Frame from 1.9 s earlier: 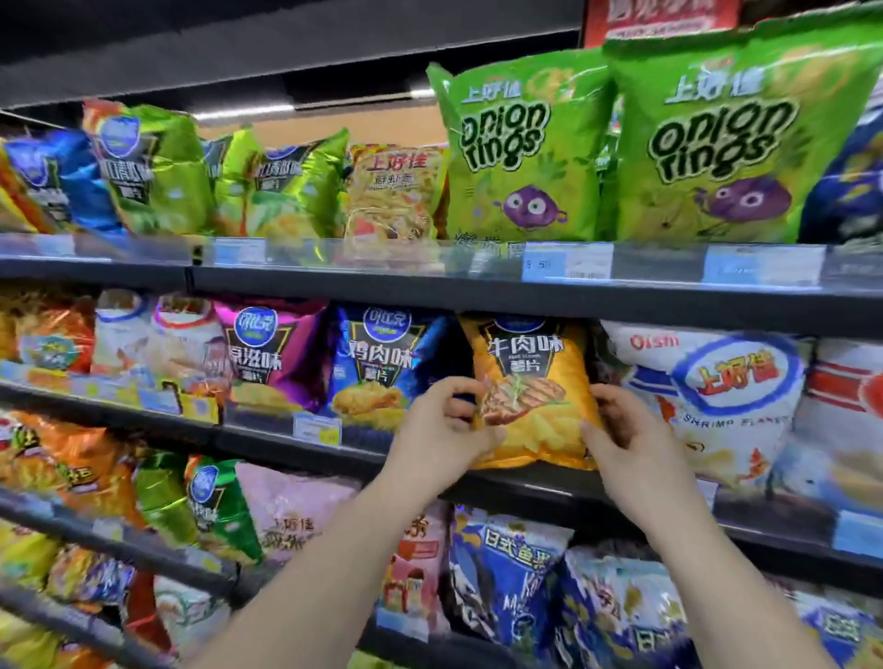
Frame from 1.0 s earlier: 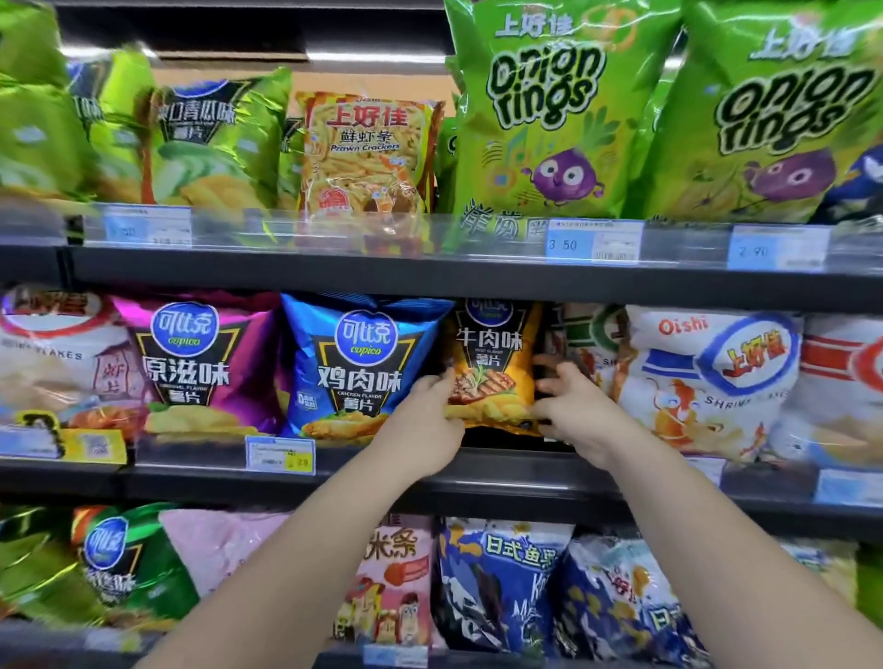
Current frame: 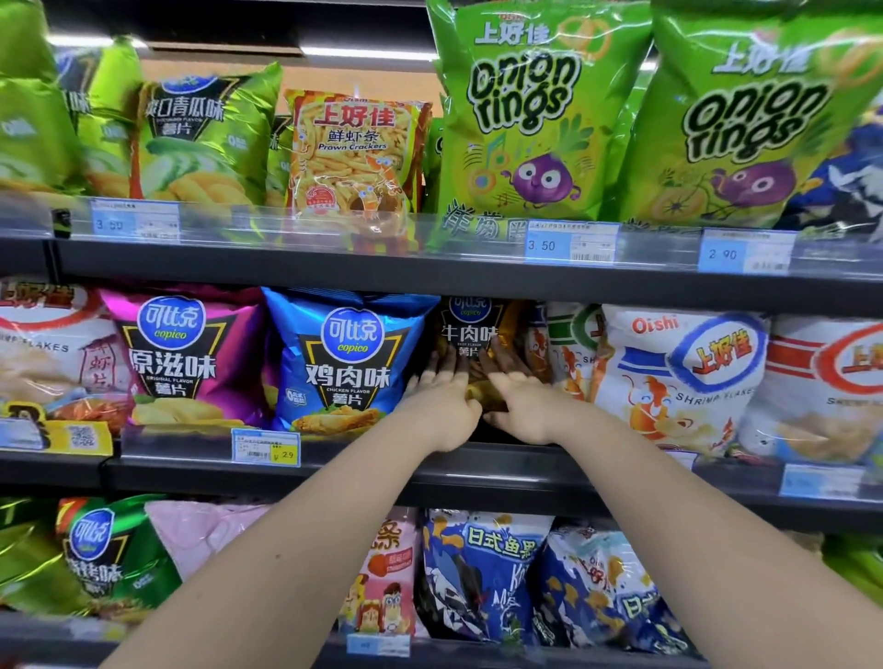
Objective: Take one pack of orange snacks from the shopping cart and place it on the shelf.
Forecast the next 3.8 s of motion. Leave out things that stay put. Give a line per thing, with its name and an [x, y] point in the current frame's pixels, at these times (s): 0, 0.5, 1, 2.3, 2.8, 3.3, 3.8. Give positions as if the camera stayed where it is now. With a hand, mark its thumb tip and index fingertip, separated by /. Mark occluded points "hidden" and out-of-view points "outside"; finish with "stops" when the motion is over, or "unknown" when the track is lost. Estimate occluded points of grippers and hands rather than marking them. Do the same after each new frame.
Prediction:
left hand: [471, 396]/[463, 353] [534, 418]/[535, 392] outside unknown
right hand: [483, 412]/[479, 360] [581, 449]/[566, 420] outside unknown

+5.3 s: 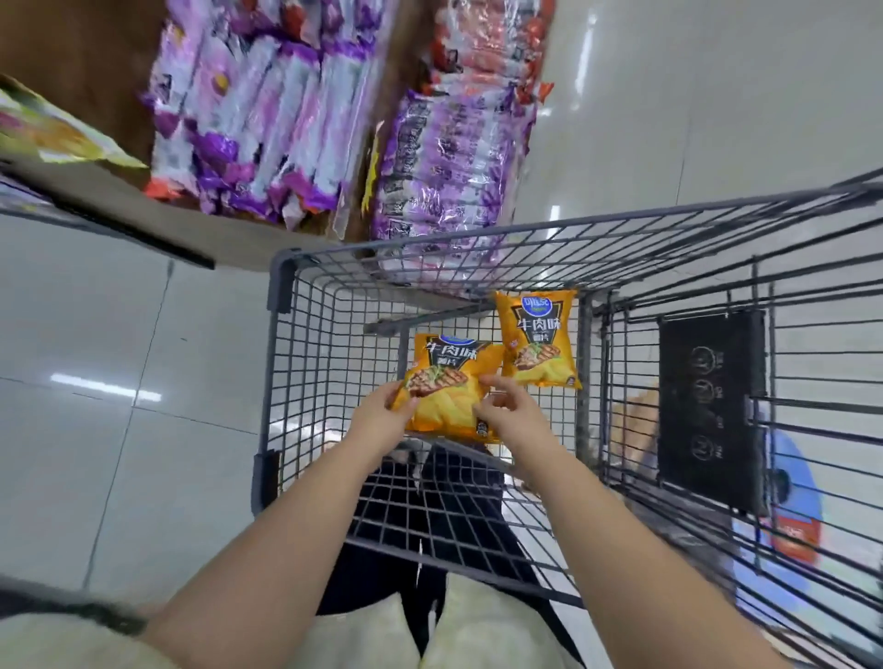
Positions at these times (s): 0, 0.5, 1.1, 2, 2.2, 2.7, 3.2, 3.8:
orange beef-flavor chip bag: [451, 386] [150, 310] outside hidden hidden hidden hidden hidden
left hand: [414, 396]/[408, 378] [106, 390]/[82, 356] outside unknown
right hand: [474, 406]/[478, 380] [181, 388]/[165, 323] outside unknown

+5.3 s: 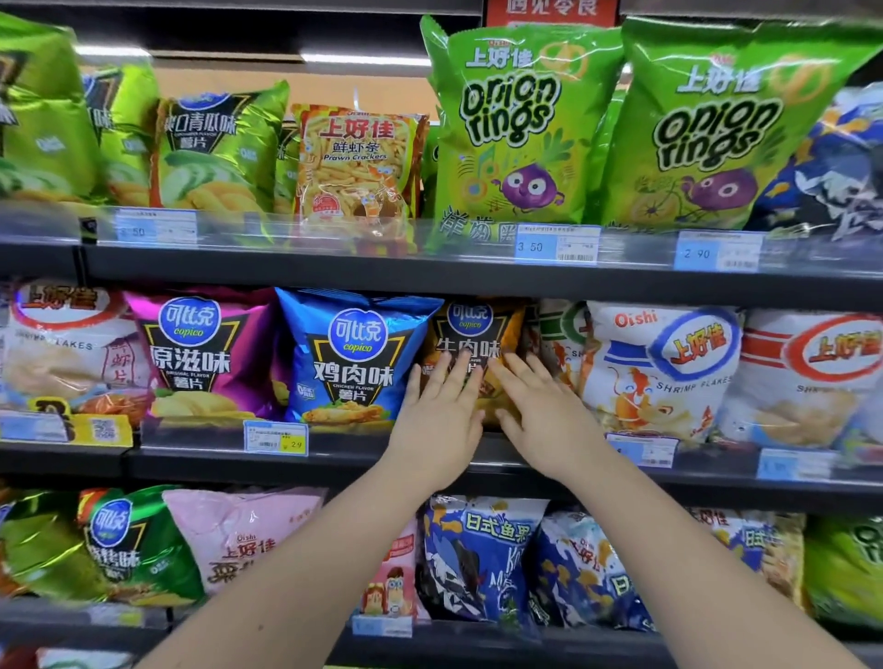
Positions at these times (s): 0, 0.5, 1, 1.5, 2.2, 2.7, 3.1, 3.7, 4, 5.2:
orange beef-flavor chip bag: [472, 359] [489, 364] stops
left hand: [482, 406]/[480, 358] [670, 558]/[678, 534] outside unknown
right hand: [497, 404]/[489, 351] [733, 617]/[722, 566] outside unknown

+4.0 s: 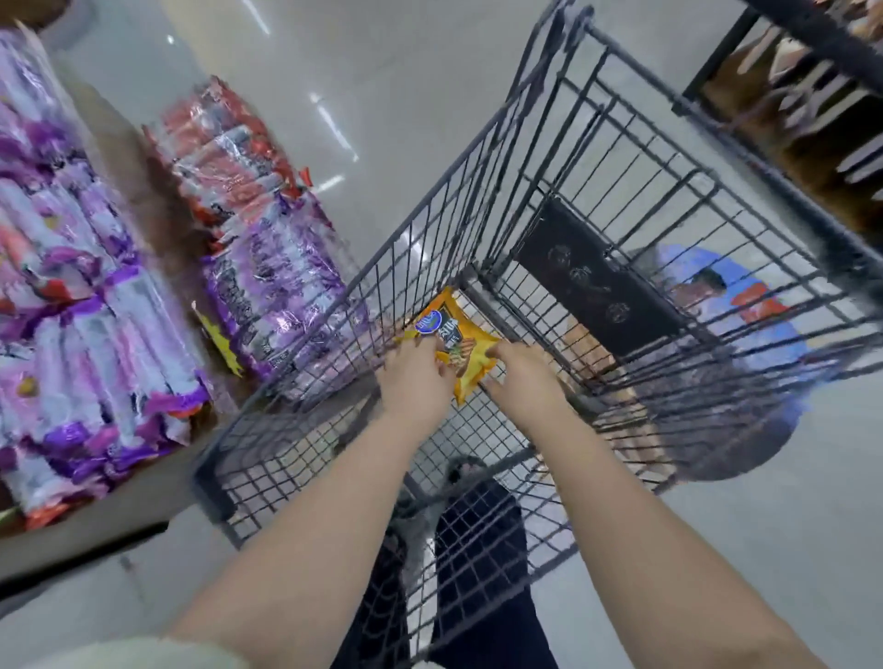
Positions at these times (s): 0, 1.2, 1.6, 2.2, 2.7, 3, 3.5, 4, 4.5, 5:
orange beef-flavor chip bag: [453, 342] [426, 372] [307, 405] outside hidden hidden hidden hidden hidden hidden
left hand: [444, 366]/[440, 351] [399, 416]/[375, 391] [242, 582]/[197, 541] outside unknown
right hand: [486, 380]/[490, 361] [444, 392]/[445, 360] [296, 541]/[289, 486] outside unknown

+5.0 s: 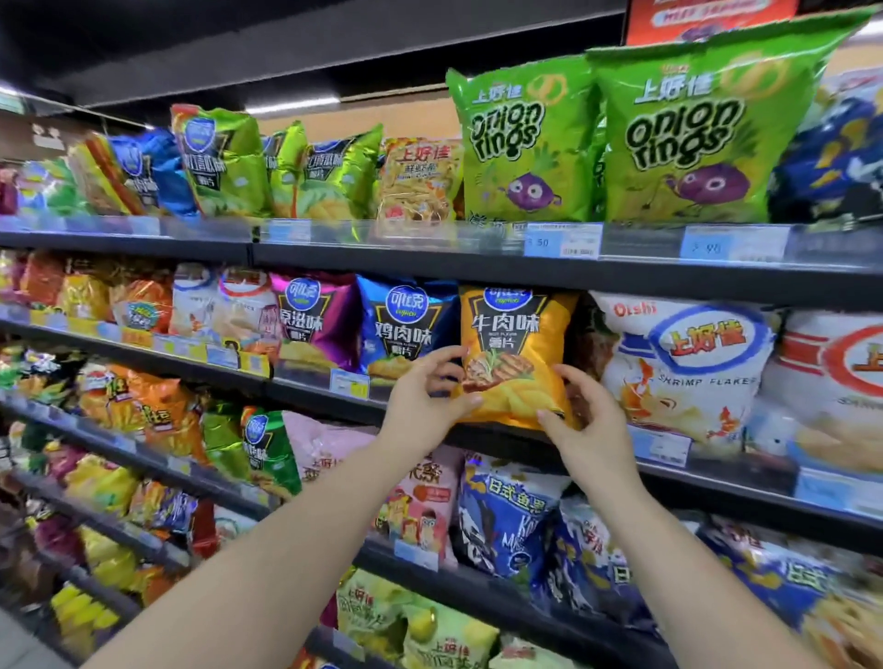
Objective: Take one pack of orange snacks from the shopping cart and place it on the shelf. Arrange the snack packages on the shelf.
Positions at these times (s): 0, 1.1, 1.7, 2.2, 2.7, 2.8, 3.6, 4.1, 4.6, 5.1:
orange beef-flavor chip bag: [513, 356] [516, 342] [509, 344] [501, 344] [497, 344] [498, 344] [502, 344] [498, 360] stops
left hand: [481, 397]/[467, 351] [475, 377]/[485, 324] [468, 384]/[484, 323] [471, 375]/[481, 324] [437, 351]/[437, 307] [426, 343]/[430, 301] [422, 345]/[425, 306] [431, 315]/[439, 287] [456, 328]/[459, 279] [455, 234]/[459, 162]
right hand: [536, 408]/[550, 364] [524, 383]/[554, 320] [503, 380]/[525, 308] [499, 387]/[514, 317] [467, 374]/[480, 314] [453, 371]/[468, 313] [469, 376]/[474, 316] [493, 349]/[505, 304] [566, 349]/[584, 284] [597, 302]/[610, 222]

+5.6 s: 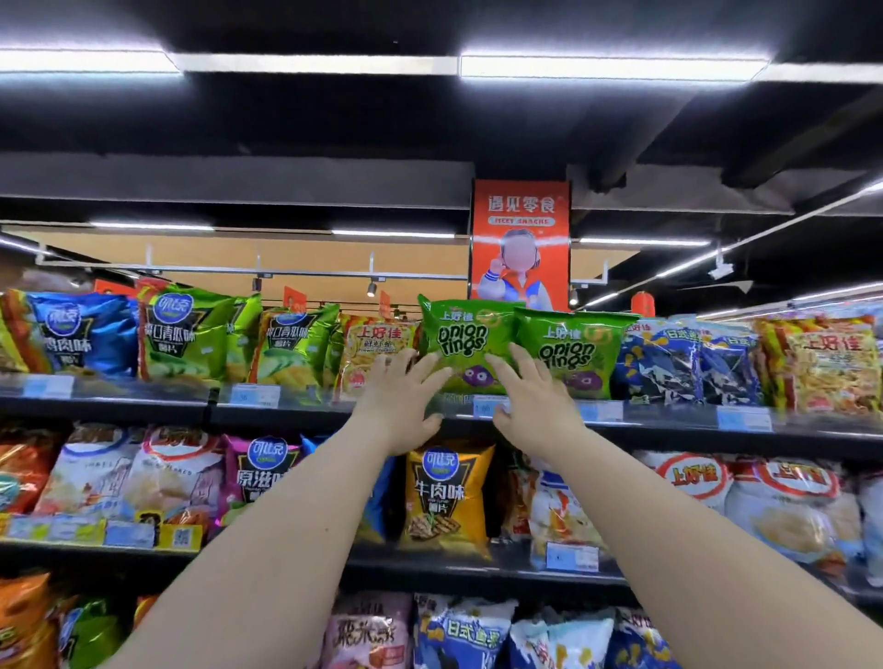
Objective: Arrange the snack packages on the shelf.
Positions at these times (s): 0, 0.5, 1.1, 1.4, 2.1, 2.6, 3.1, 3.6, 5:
green onion rings bag: [573, 355] [573, 355] [591, 347] [588, 349] [572, 342] [561, 350] [565, 353] [569, 350] [572, 348]
left hand: [445, 408]/[454, 359] [455, 372]/[461, 328] [470, 374]/[477, 340] [532, 375]/[521, 342] [521, 361]/[523, 334] [517, 364]/[527, 322] [534, 373]/[540, 343] [558, 372]/[549, 341] [604, 404]/[602, 382]
right hand: [496, 406]/[490, 348] [470, 374]/[470, 327] [530, 394]/[522, 350] [584, 380]/[602, 329] [570, 349]/[577, 298] [559, 361]/[562, 312] [565, 361]/[573, 314] [572, 380]/[578, 334] [649, 418]/[645, 388]

